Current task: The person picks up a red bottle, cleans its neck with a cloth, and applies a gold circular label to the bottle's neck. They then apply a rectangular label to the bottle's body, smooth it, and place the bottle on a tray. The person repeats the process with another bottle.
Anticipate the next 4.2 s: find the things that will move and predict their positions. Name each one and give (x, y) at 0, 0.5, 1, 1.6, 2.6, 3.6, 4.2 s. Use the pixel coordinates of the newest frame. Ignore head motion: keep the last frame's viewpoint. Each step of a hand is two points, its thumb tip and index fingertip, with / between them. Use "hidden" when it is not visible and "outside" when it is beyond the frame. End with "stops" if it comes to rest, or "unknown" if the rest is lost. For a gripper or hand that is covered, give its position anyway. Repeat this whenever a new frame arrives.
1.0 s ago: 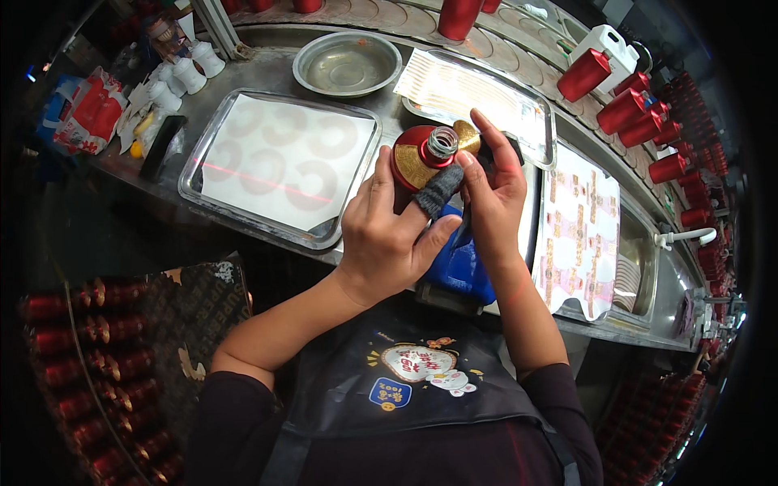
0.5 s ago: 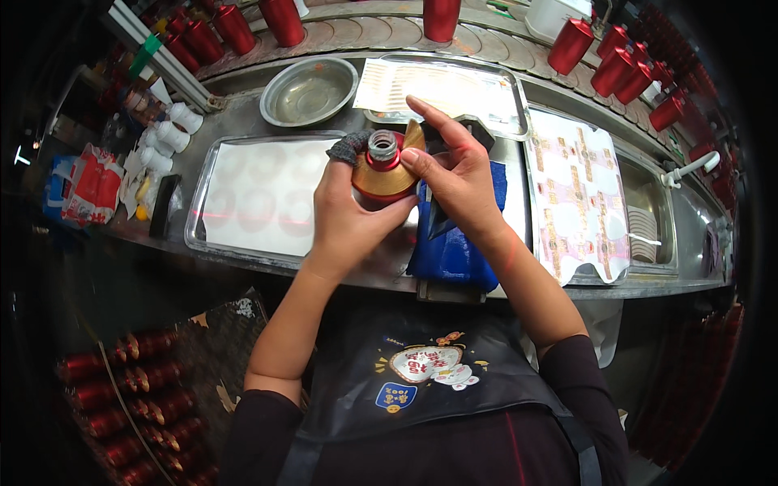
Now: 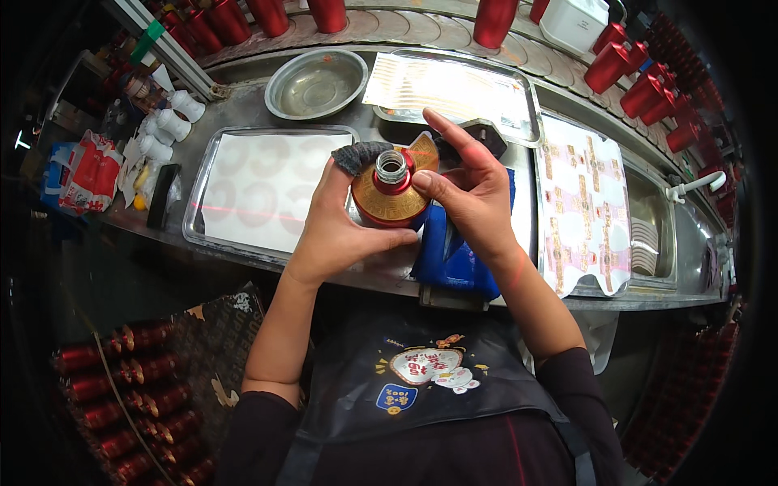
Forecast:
red bottle: (390, 191) (390, 195) (389, 199) (388, 201) (392, 201) (401, 198) (406, 196)
blue scraper with cloth-wrapped grip: (450, 233) (463, 221) hidden hidden (473, 201) (447, 207) (435, 236)
left hand: (405, 233)/(385, 150) (393, 229)/(391, 146) (397, 212)/(392, 155) (394, 214)/(392, 159) (396, 214)/(392, 160) (410, 247)/(390, 165) (422, 245)/(389, 168)
right hand: (415, 177)/(426, 113) (435, 170)/(444, 124) (416, 191)/(414, 160) (414, 183)/(412, 165) (474, 161)/(459, 157) (438, 240)/(427, 237) (436, 242)/(417, 240)

